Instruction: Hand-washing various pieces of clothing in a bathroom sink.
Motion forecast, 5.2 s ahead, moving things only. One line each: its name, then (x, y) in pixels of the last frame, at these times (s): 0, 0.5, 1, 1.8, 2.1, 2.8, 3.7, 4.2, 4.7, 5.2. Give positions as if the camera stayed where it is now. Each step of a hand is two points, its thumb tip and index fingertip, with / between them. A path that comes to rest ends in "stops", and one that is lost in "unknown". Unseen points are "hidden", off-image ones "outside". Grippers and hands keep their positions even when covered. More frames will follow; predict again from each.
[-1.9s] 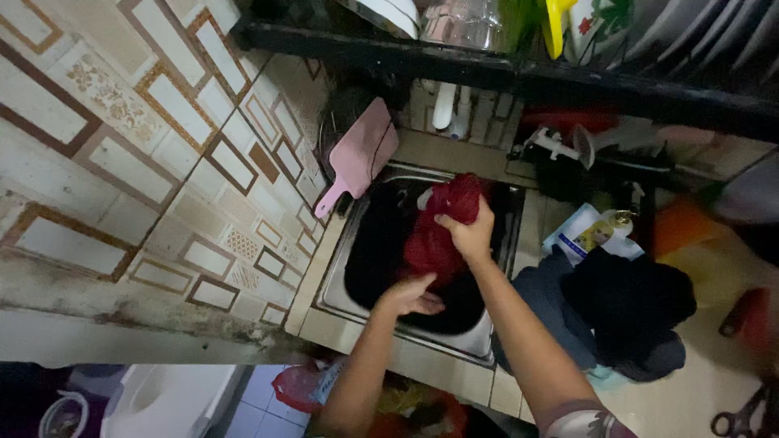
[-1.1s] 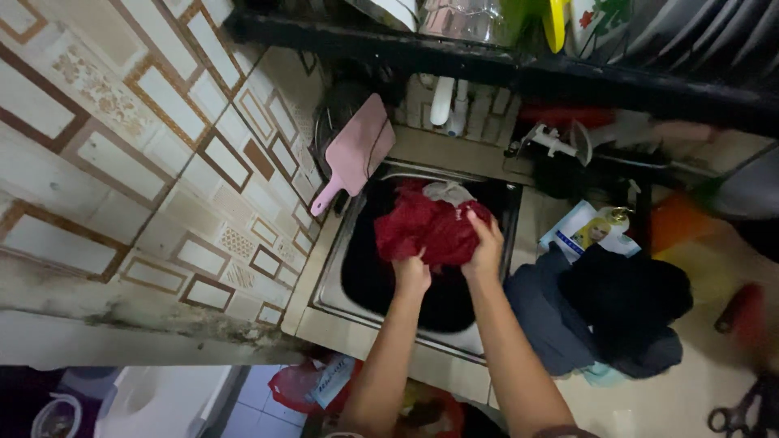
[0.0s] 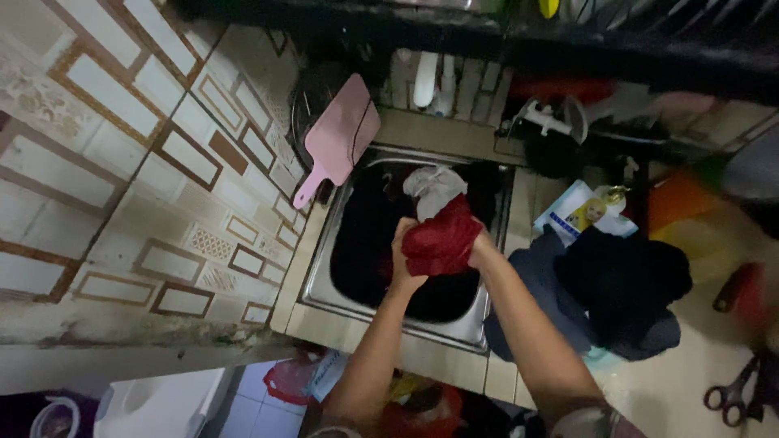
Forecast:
red garment: (439, 241) (431, 235) (438, 253) (420, 241) (353, 267) (287, 300) (291, 313) stops
black garment with drawstring: hidden hidden hidden hidden (460, 249) (460, 249) (460, 249) (455, 251) (458, 208) (470, 204)
left hand: (435, 237)/(425, 230) (433, 230)/(402, 193) (438, 243)/(430, 229) (394, 235)/(374, 226) (304, 270)/(318, 249) (274, 304)/(252, 328) (418, 238)/(413, 229) (450, 255)/(428, 220) (466, 217)/(436, 185) (451, 227)/(421, 202)
right hand: (460, 214)/(452, 210) (450, 233)/(442, 212) (455, 224)/(450, 227) (458, 215)/(443, 207) (376, 229)/(378, 226) (301, 263)/(308, 256) (426, 224)/(427, 213) (458, 227)/(469, 219) (477, 183)/(478, 174) (493, 160)/(494, 161)

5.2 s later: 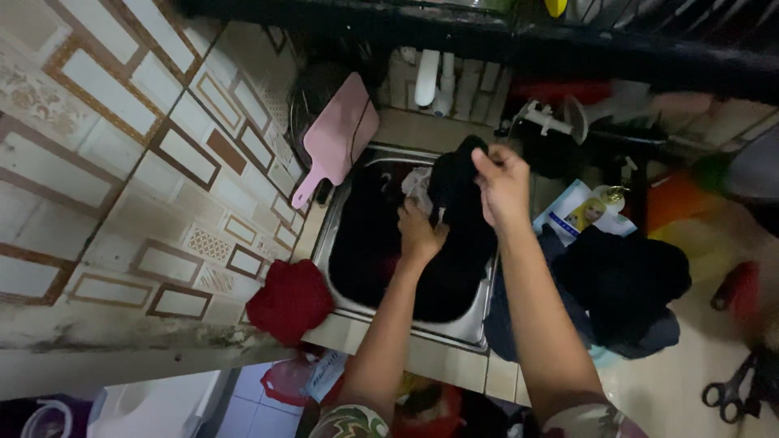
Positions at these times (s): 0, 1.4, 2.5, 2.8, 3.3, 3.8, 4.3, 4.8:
black garment with drawstring: (455, 195) (417, 234) (408, 216) (425, 227) (439, 220) (414, 190) (418, 181) (410, 156)
left hand: (440, 221)/(410, 197) (350, 204)/(350, 182) (391, 185)/(391, 148) (424, 200)/(412, 168) (400, 219)/(394, 206) (384, 175)/(381, 183) (377, 134)/(378, 135) (371, 136)/(380, 142)
right hand: (476, 152)/(477, 153) (499, 206)/(495, 175) (467, 255)/(455, 227) (418, 219)/(425, 172) (446, 154)/(469, 138) (405, 143)/(413, 106) (396, 144)/(409, 121) (424, 103)/(427, 112)

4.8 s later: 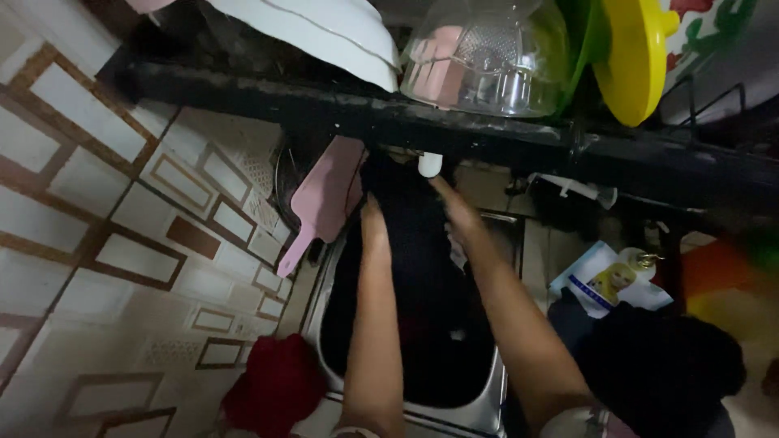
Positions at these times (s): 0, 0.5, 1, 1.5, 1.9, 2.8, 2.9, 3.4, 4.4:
black garment with drawstring: (414, 231) (421, 249) (416, 241) (419, 238) (439, 268) (411, 321) (420, 306) (441, 307) (420, 283)
left hand: (371, 197)/(381, 199) (392, 222)/(401, 226) (387, 219)/(387, 227) (403, 238)/(395, 236) (372, 252)/(370, 236) (340, 263)/(341, 231) (364, 274)/(352, 244) (424, 291)/(438, 282) (406, 271)/(419, 273)
right hand: (430, 173)/(433, 175) (407, 206)/(410, 194) (422, 192)/(421, 194) (431, 194)/(439, 191) (489, 230)/(510, 208) (489, 313)/(502, 290) (497, 278)/(495, 272) (429, 277)/(447, 294) (426, 273)/(429, 277)

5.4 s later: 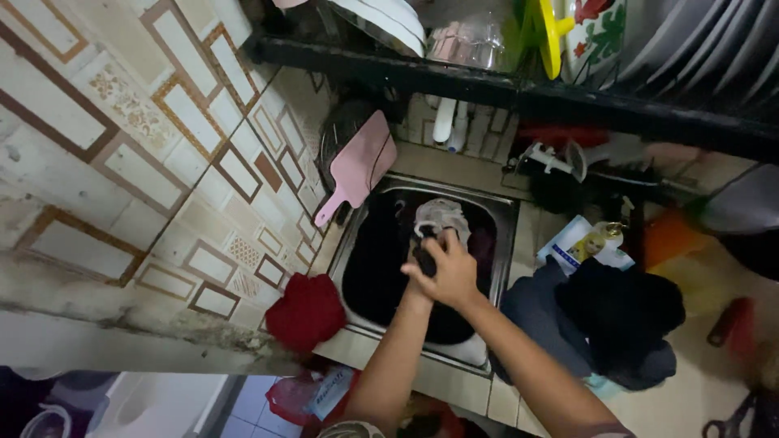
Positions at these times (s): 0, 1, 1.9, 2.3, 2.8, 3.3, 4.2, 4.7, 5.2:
black garment with drawstring: (428, 255) (440, 255) (434, 262) (434, 261) (459, 270) (434, 259) (456, 248) (447, 242) (447, 265)
left hand: (419, 241)/(437, 240) (426, 241)/(443, 234) (417, 245)/(434, 244) (423, 244)/(441, 245) (436, 243)/(452, 241) (424, 233)/(446, 234) (421, 216)/(435, 211) (434, 232)/(425, 227) (428, 255)/(443, 253)
right hand: (409, 261)/(427, 242) (425, 243)/(430, 238) (419, 254)/(427, 251) (421, 251)/(427, 246) (443, 220)/(451, 217) (422, 253)/(430, 248) (471, 248)/(467, 251) (452, 230)/(468, 207) (451, 198)/(453, 201)

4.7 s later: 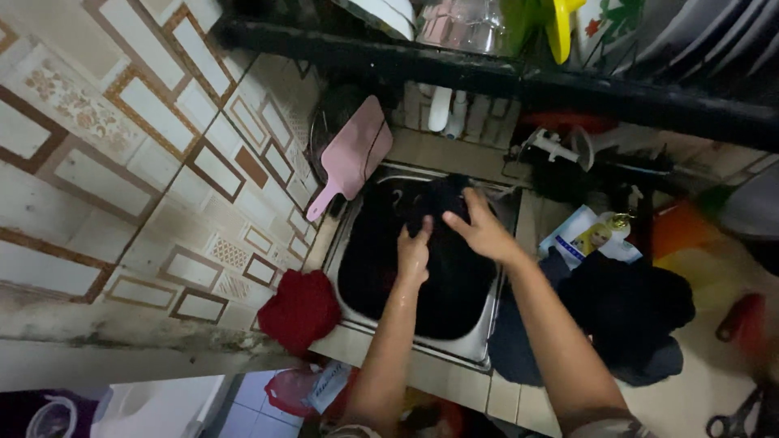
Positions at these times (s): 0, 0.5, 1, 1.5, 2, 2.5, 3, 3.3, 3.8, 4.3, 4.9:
black garment with drawstring: (443, 225) (444, 247) (432, 236) (435, 248) (441, 253) (430, 230) (425, 227) (440, 233) (431, 254) (440, 247) (440, 227)
left hand: (429, 215)/(421, 209) (425, 238)/(440, 235) (395, 231)/(385, 220) (412, 227)/(424, 227) (410, 233)/(434, 232) (406, 217)/(426, 213) (397, 222)/(420, 213) (387, 211)/(408, 197) (420, 237)/(413, 224) (415, 246)/(409, 240) (419, 231)/(422, 238)
right hand: (447, 212)/(464, 188) (447, 179)/(450, 182) (473, 217)/(472, 217) (423, 205)/(435, 212) (427, 209)/(453, 220) (419, 243)/(424, 208) (408, 232)/(434, 239) (501, 201)/(471, 198) (448, 235)/(450, 233) (466, 239)/(477, 245) (422, 227)/(440, 233)

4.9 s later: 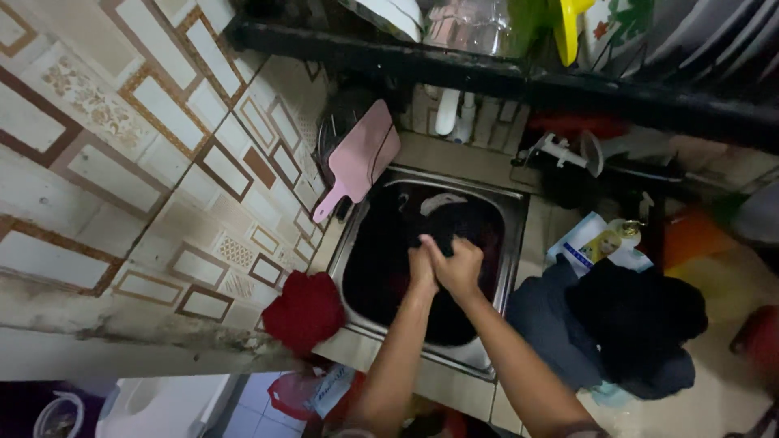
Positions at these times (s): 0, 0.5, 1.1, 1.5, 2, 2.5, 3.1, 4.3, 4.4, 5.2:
black garment with drawstring: (450, 234) (433, 245) (456, 241) (449, 266) (441, 251) (434, 248) (443, 248) (446, 245) (442, 245) (465, 268)
left hand: (429, 237)/(430, 244) (401, 226)/(417, 221) (419, 251)/(427, 247) (427, 235)/(431, 231) (413, 215)/(430, 219) (414, 229)/(431, 227) (418, 245)/(433, 243) (424, 210)/(427, 195) (430, 210)/(430, 198) (443, 269)/(437, 250)
right hand: (432, 234)/(450, 241) (451, 234)/(460, 223) (499, 199)/(503, 196) (431, 219)/(439, 207) (453, 209)/(478, 202) (421, 223)/(427, 211) (459, 205)/(472, 210) (457, 251)/(457, 209) (439, 271)/(448, 216) (468, 218)/(457, 190)

